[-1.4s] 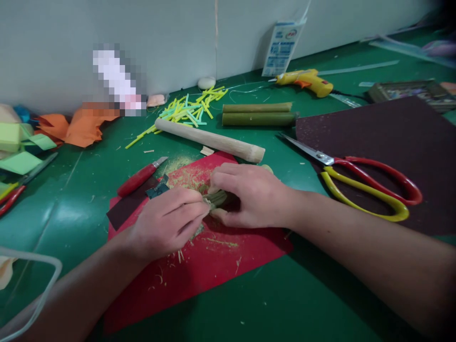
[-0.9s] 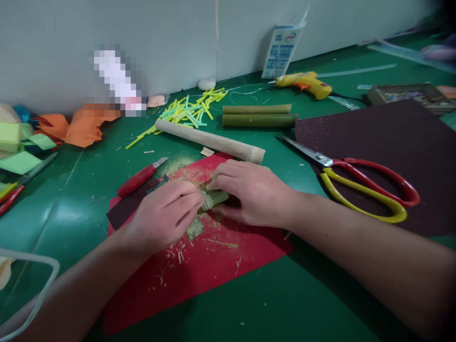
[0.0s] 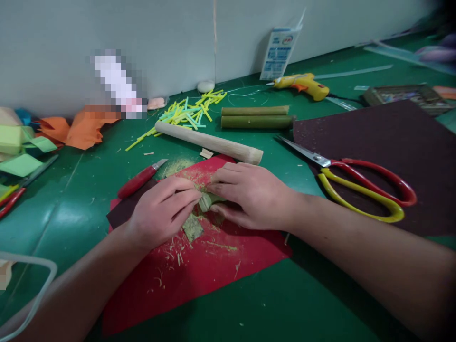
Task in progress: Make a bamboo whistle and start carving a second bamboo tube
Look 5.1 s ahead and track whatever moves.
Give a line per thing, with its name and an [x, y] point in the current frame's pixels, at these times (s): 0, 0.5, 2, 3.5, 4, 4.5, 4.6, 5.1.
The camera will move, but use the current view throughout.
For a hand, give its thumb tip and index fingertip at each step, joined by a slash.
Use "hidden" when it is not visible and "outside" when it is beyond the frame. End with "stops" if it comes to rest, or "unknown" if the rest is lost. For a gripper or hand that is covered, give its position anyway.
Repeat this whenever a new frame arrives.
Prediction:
left hand: [195, 198]/[202, 196] [197, 203]/[204, 201] [202, 213]/[210, 214] [198, 205]/[204, 202] [193, 194]/[200, 192] [199, 208]/[206, 207] [201, 213]/[210, 213] [198, 204]/[205, 204]

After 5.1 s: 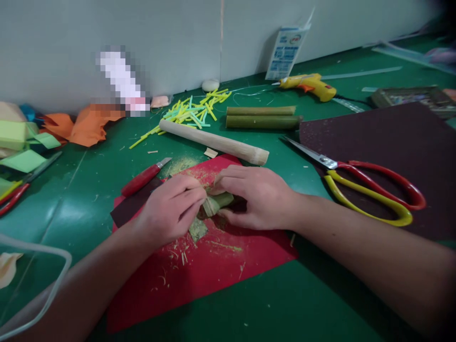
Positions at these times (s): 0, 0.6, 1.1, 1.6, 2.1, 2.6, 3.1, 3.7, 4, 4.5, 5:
short green bamboo tube: [222, 200] [223, 204] stops
left hand: [202, 204]/[209, 204] [207, 203]/[209, 205] [208, 207]/[212, 213] [209, 208]/[214, 212] [211, 211]/[205, 222] [213, 219]/[212, 223] [210, 209]/[208, 217] [206, 208]/[212, 211] [208, 211]/[215, 215] [212, 213]/[218, 215] [209, 211]/[214, 217]
right hand: [222, 210]/[216, 199] [220, 220]/[218, 201] [220, 221]/[222, 202] [219, 221]/[224, 204] stops

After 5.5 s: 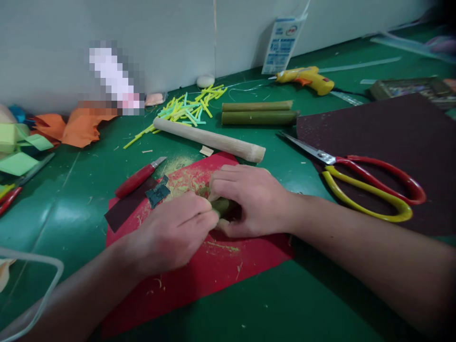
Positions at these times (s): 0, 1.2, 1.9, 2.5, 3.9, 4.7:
short green bamboo tube: [222, 205] [221, 202] [217, 193] [217, 199] stops
left hand: [208, 214]/[208, 224] [204, 220]/[204, 226] [199, 201]/[201, 200] [195, 201]/[200, 200] [196, 207]/[204, 205] [200, 212]/[207, 210]
right hand: [218, 217]/[219, 206] [218, 215]/[219, 203] [215, 198]/[215, 192] [214, 211]/[213, 196] [222, 210]/[220, 197] [222, 211]/[220, 198]

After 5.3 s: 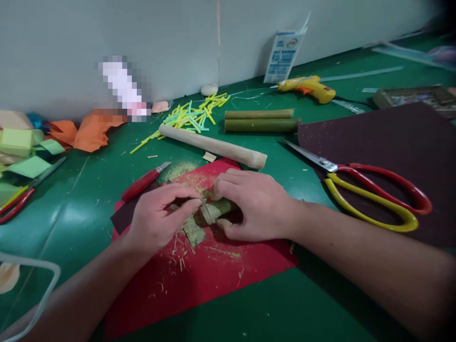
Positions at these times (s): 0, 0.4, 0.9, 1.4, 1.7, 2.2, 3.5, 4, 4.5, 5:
small folded sandpaper piece: [202, 201] [196, 198] [197, 193] [201, 196] [201, 196] [209, 209] [211, 210] [209, 213] [209, 209] [208, 208]
left hand: [197, 201]/[199, 200] [197, 194]/[196, 196] [193, 191]/[192, 195] [196, 197]/[200, 191] [193, 197]/[197, 195] [201, 208]/[207, 210] [206, 213]/[209, 208] [205, 215]/[211, 209] [200, 210]/[211, 209] [202, 208]/[209, 211]

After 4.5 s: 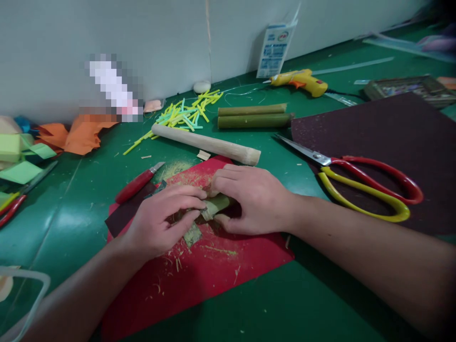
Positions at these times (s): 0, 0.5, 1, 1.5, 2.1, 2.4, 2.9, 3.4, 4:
left hand: [195, 210]/[205, 208] [197, 207]/[203, 210] [190, 205]/[202, 209] [193, 207]/[203, 208] [201, 211]/[204, 209] [199, 212]/[200, 208] [197, 207]/[197, 200] [202, 214]/[203, 205] [204, 207]/[202, 204]

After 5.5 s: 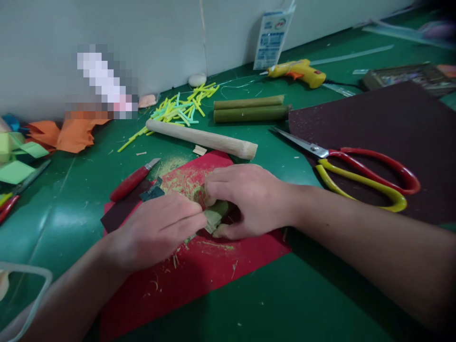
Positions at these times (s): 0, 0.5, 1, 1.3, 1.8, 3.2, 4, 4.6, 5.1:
short green bamboo tube: [219, 211] [218, 211] [219, 213] [219, 216] [213, 193] [214, 208] [220, 215] [220, 218] [219, 219]
small folded sandpaper piece: [207, 222] [202, 215] [198, 205] [195, 199] [191, 190] [198, 206] hidden hidden [203, 222]
left hand: [193, 220]/[206, 224] [192, 221]/[208, 225] [195, 222]/[205, 225] [194, 220]/[203, 219] [189, 191]/[188, 187] [187, 212]/[200, 212] [194, 230]/[211, 235] [194, 226]/[203, 233] [196, 226]/[204, 227]
right hand: [215, 228]/[215, 207] [216, 229]/[217, 209] [219, 228]/[216, 210] [219, 233]/[215, 213] [214, 205]/[216, 191] [215, 215]/[212, 204] [222, 224]/[213, 214] stops

